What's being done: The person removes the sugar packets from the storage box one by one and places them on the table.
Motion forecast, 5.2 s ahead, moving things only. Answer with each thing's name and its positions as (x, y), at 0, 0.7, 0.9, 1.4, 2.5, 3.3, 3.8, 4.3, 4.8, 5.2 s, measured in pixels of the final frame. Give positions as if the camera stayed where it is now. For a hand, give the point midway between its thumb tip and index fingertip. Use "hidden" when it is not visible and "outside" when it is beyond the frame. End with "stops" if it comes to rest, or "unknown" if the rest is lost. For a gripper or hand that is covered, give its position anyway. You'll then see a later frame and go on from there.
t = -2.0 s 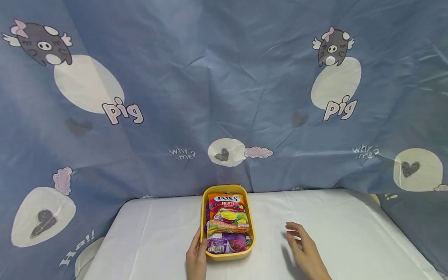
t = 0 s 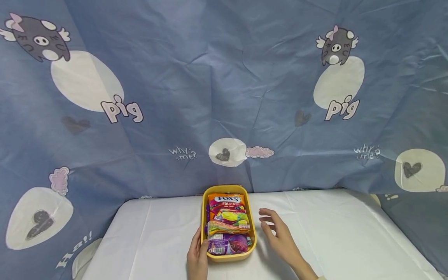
right hand: (256, 216) (249, 214) (248, 215) (240, 216) (223, 217) (224, 213) (228, 205) (229, 209) (239, 210) (242, 207)

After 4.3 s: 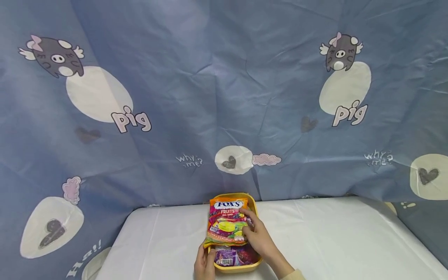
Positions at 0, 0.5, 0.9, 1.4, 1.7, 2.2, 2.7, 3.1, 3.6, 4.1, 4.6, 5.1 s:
orange Fox's Fruits candy packet: (227, 221) (236, 221) (239, 222) (244, 220) (247, 219) (252, 218) (253, 219) (255, 218) (257, 217) (263, 215) (267, 215) (273, 215)
right hand: (236, 217) (246, 219) (250, 215) (254, 213) (257, 212) (263, 210) (265, 210) (266, 210) (268, 208) (274, 207) unknown

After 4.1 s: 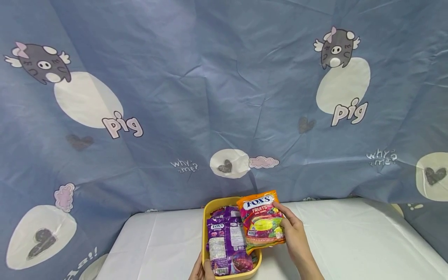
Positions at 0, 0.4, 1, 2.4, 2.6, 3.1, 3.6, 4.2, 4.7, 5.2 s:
orange Fox's Fruits candy packet: (262, 220) (266, 219) (272, 219) (277, 226) (276, 228) stops

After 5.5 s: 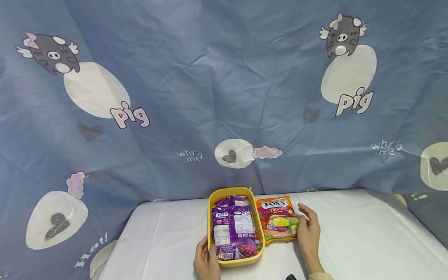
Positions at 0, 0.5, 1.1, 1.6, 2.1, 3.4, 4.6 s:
right hand: (297, 210) (284, 208) (269, 206) (264, 205) (255, 207) (235, 221) (235, 228)

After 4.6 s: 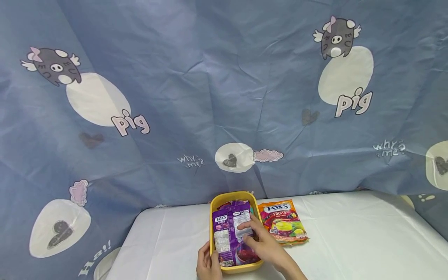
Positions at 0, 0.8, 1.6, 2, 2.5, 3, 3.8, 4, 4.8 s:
purple Fox's candy packet: (234, 236) (233, 233) (234, 230) (235, 228) (241, 223) (244, 221) (251, 217) (254, 216) (259, 213)
right hand: (237, 232) (234, 232) (239, 224) (242, 221) (251, 214) (254, 212) (262, 209) (264, 208) (271, 206)

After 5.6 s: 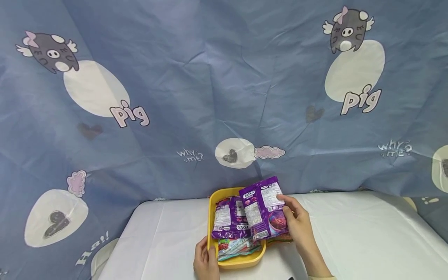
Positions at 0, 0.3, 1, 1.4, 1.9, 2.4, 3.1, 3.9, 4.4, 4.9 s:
purple Fox's candy packet: (265, 209) (266, 209) (273, 208) (277, 208) (281, 208) (287, 208) (300, 207) (308, 207) (313, 209) (314, 215)
right hand: (277, 201) (279, 200) (286, 199) (291, 199) (296, 199) (302, 199) (315, 199) (323, 201) (327, 203) (327, 207)

